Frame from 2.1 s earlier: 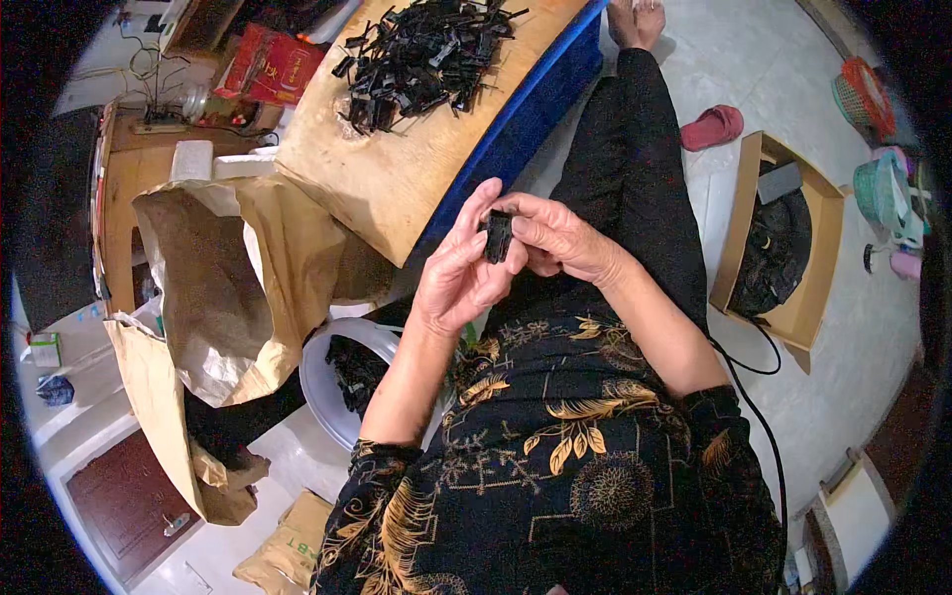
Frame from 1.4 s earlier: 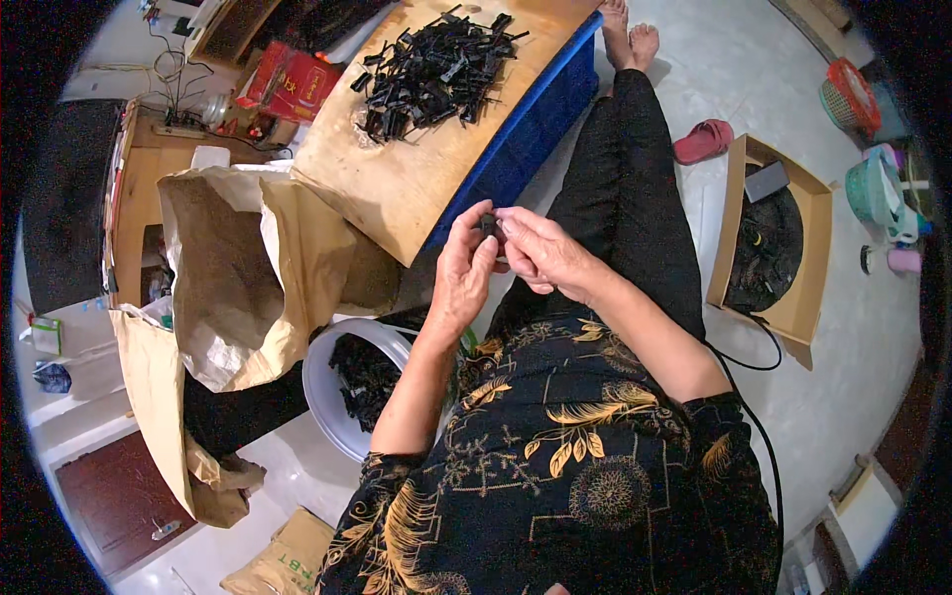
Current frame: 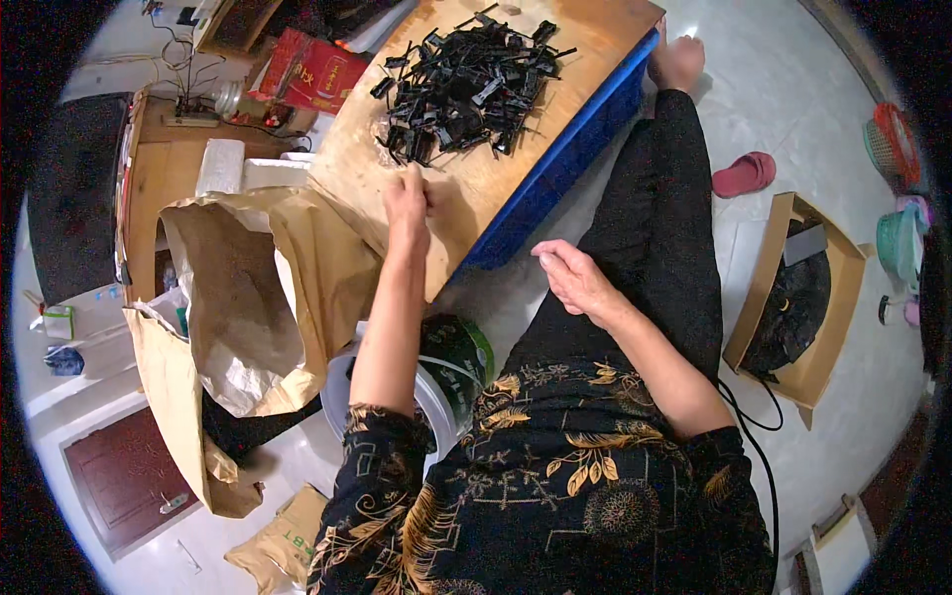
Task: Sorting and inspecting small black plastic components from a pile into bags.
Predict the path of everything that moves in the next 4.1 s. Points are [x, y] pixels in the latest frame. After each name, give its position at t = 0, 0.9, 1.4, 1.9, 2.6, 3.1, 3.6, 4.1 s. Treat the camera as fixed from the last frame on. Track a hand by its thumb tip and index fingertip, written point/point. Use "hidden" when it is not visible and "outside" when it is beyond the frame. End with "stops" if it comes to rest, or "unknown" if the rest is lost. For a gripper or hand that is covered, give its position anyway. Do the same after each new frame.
small metal blade: [537, 253] [542, 266] [539, 251] [535, 236] [532, 234] [518, 229] [508, 230] [497, 231]
black plastic component: hidden [396, 150] [421, 224] [504, 231] [504, 256] [464, 246] [419, 262] [469, 259]
left hand: [417, 167]/[424, 181] [394, 156]/[387, 155] [423, 194]/[422, 193] [516, 248]/[507, 243] [519, 264]/[511, 260] [473, 258]/[476, 252] [423, 269]/[435, 271] [484, 265]/[469, 231]
right hand: [544, 256]/[536, 258] [542, 267]/[546, 279] [532, 262]/[531, 260] [530, 249]/[536, 247] [516, 261]/[518, 252] [503, 249]/[508, 254] [440, 196]/[434, 165] [481, 265]/[488, 260]

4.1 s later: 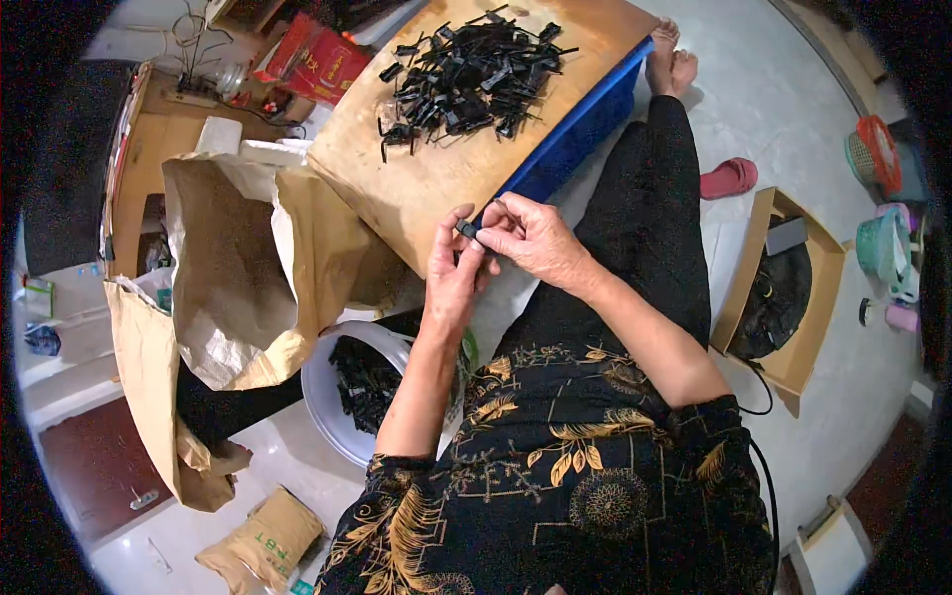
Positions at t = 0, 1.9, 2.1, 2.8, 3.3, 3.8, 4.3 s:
small metal blade: [498, 204] hidden [553, 218] [554, 222] [527, 236] [522, 234] [481, 273]
black plastic component: [469, 231] [501, 223] [499, 237] [532, 252] [518, 236] [520, 230] [436, 291]
left hand: [484, 237]/[469, 206] [511, 231]/[505, 213] [500, 232]/[501, 203] [537, 265]/[542, 234] [518, 249]/[516, 221] [520, 246]/[516, 221] [439, 296]/[435, 277]
right hand: [482, 236]/[487, 232] [534, 223]/[526, 223] [540, 231]/[534, 232] [539, 244]/[532, 241] [537, 235]/[518, 231] [528, 235]/[513, 227] [481, 274]/[483, 273]

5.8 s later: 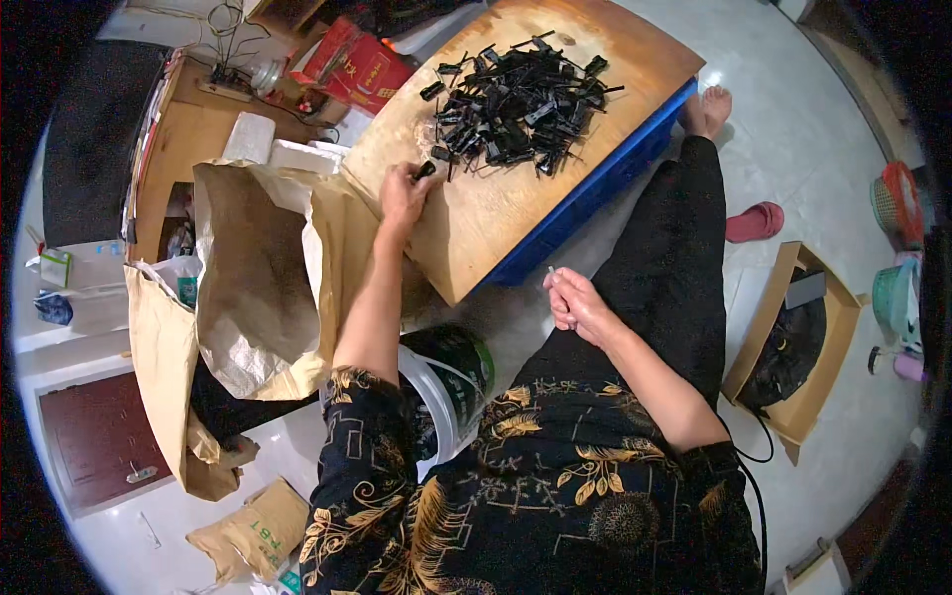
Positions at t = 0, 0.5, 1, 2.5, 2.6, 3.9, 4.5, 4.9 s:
small metal blade: [550, 272] [557, 261] [567, 265] [544, 277] [543, 275] [557, 292] [543, 282] [557, 254]
black plastic component: [424, 171] [536, 274] [567, 311] [546, 274] [547, 273] [555, 299] [537, 280] hidden
left hand: [429, 179]/[417, 171] [535, 287]/[518, 265] [553, 321]/[551, 272] [546, 287]/[545, 260] [544, 285]/[542, 259] [557, 306]/[554, 276] [543, 292]/[537, 275] [538, 224]/[534, 231]
right hand: [554, 276]/[550, 289] [540, 276]/[539, 258] [564, 274]/[565, 288] [549, 278]/[535, 267] [548, 278]/[534, 269] [565, 296]/[561, 312] [545, 287]/[546, 292] [560, 254]/[552, 261]

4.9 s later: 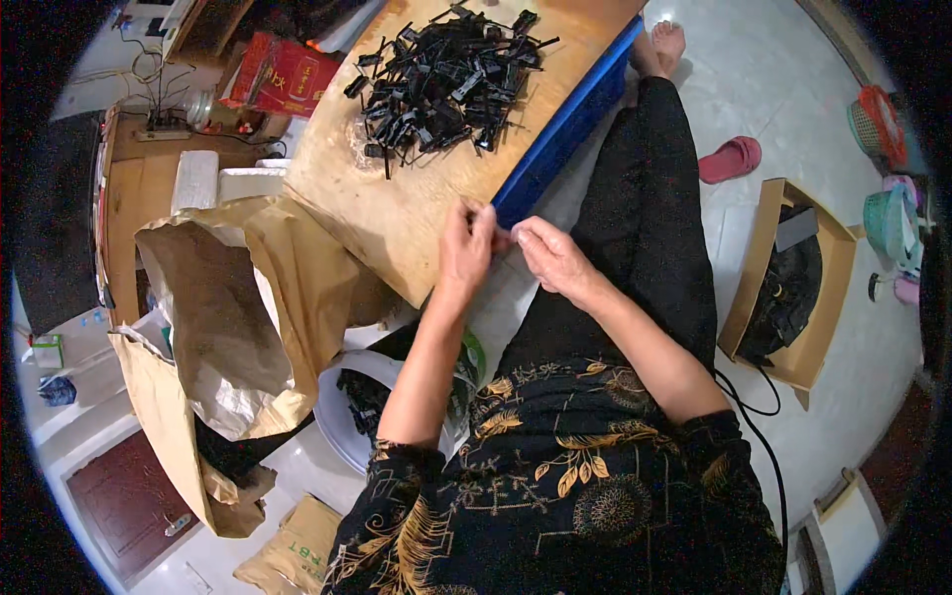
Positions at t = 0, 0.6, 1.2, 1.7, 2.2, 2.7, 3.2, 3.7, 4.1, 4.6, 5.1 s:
small metal blade: [516, 234] [534, 230] [532, 229] [529, 228] [534, 243] [531, 246] [519, 249] [524, 249] [557, 244] [552, 244] [523, 263]
black plastic component: hidden [464, 89] [358, 192] [440, 224] [529, 269] [517, 248] [517, 245] [512, 248] [498, 258] [530, 270] [510, 263]
left hand: [489, 207]/[487, 213] [463, 96]/[456, 97] [338, 167]/[349, 172] [434, 221]/[433, 228] [527, 271]/[519, 273] [521, 259]/[513, 240] [519, 260]/[517, 234] [513, 264]/[504, 233] [499, 258]/[498, 229] [539, 283]/[539, 247] [527, 273]/[518, 255]
right hand: [519, 233]/[512, 242] [536, 234]/[530, 250] unknown

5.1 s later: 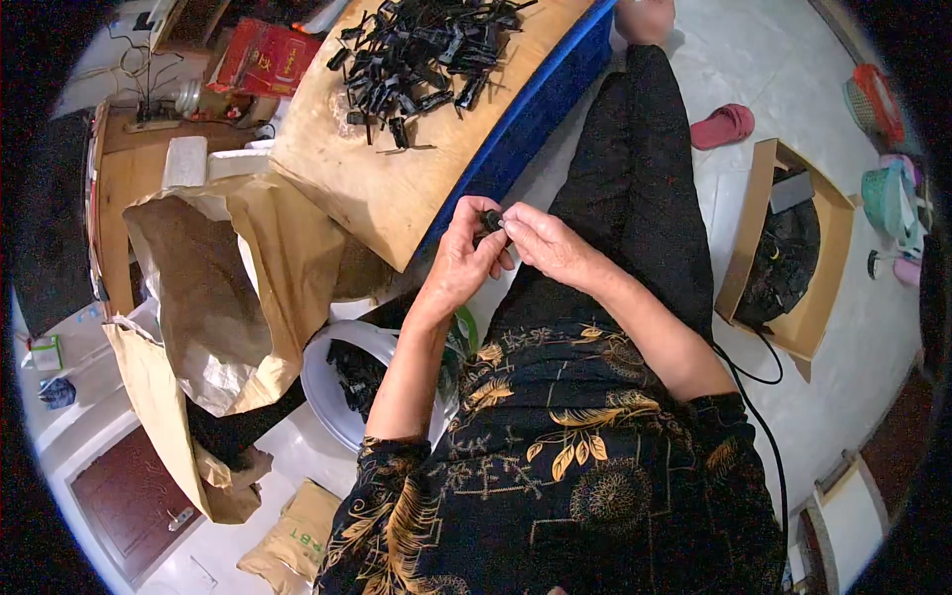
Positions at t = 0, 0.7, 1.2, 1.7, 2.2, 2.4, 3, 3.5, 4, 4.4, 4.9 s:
small metal blade: [503, 222] [468, 257] [493, 230] [509, 220] [495, 201] [486, 196] [499, 203] [499, 206] [491, 218] [492, 214] [516, 198]
black plastic component: [489, 222] [454, 264] hidden hidden hidden hidden hidden hidden hidden hidden hidden
black plastic component: [399, 134] [399, 134] [399, 134] [395, 131] [405, 172] [389, 169] [496, 234] [494, 226] [487, 213] [487, 218] [456, 211]
left hand: [506, 231]/[497, 214] [467, 269]/[449, 252] [360, 344]/[344, 326] [418, 157]/[410, 140] [414, 186]/[417, 187] [396, 183]/[407, 186] [500, 248]/[501, 240] [509, 242]/[495, 216] [495, 227]/[490, 198] [490, 226]/[490, 199] [454, 214]/[446, 182]
right hand: [507, 223]/[503, 234] [475, 254]/[472, 262] [497, 232]/[499, 248] [509, 226]/[511, 241] [496, 207]/[494, 222] [486, 204]/[485, 219] [501, 205]/[495, 226] [504, 210]/[495, 222] [495, 217]/[481, 210] [496, 212]/[480, 211] [503, 219]/[495, 220]

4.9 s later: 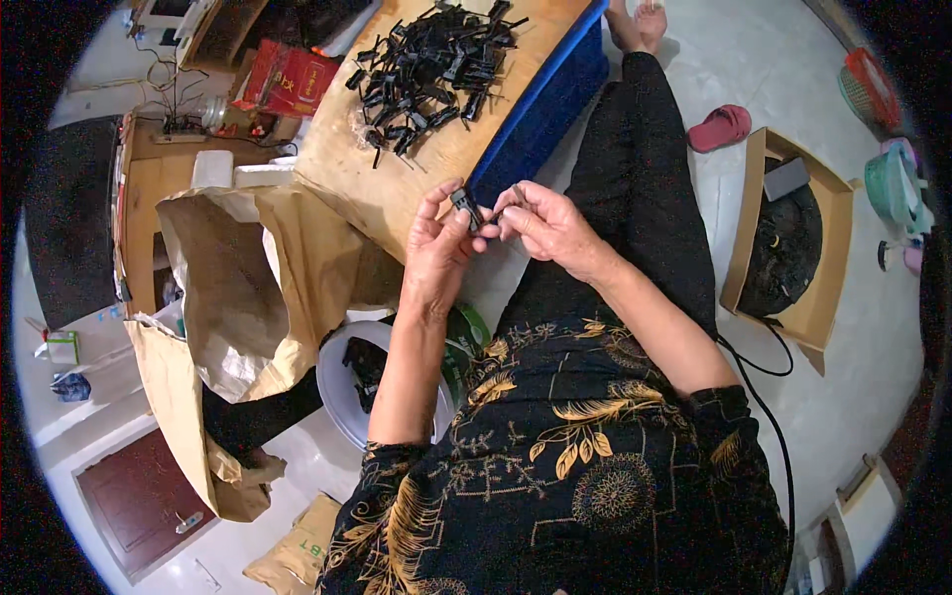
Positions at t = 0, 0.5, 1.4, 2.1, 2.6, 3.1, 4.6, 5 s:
small metal blade: [519, 193] [530, 195] [498, 225] [509, 210] [510, 215] [503, 198] [505, 209] [528, 186]
black plastic component: [466, 208] [510, 234] [486, 223] hidden hidden hidden hidden hidden
black plastic component: [405, 141] [405, 141] [405, 141] [405, 141] [391, 139] [482, 204] [497, 213] [475, 189]
left hand: [464, 210]/[457, 182] [505, 233]/[510, 204] [504, 236]/[497, 219] [398, 161]/[414, 182] [393, 150]/[380, 133] [486, 203]/[481, 175] [504, 219]/[504, 190] [472, 191]/[466, 162]
right hand: [507, 212]/[501, 214] [518, 226]/[519, 225] [504, 226]/[510, 238] [511, 210]/[506, 222] [510, 218]/[509, 232] [491, 227]/[503, 208] [509, 205]/[500, 198] [517, 200]/[509, 191]

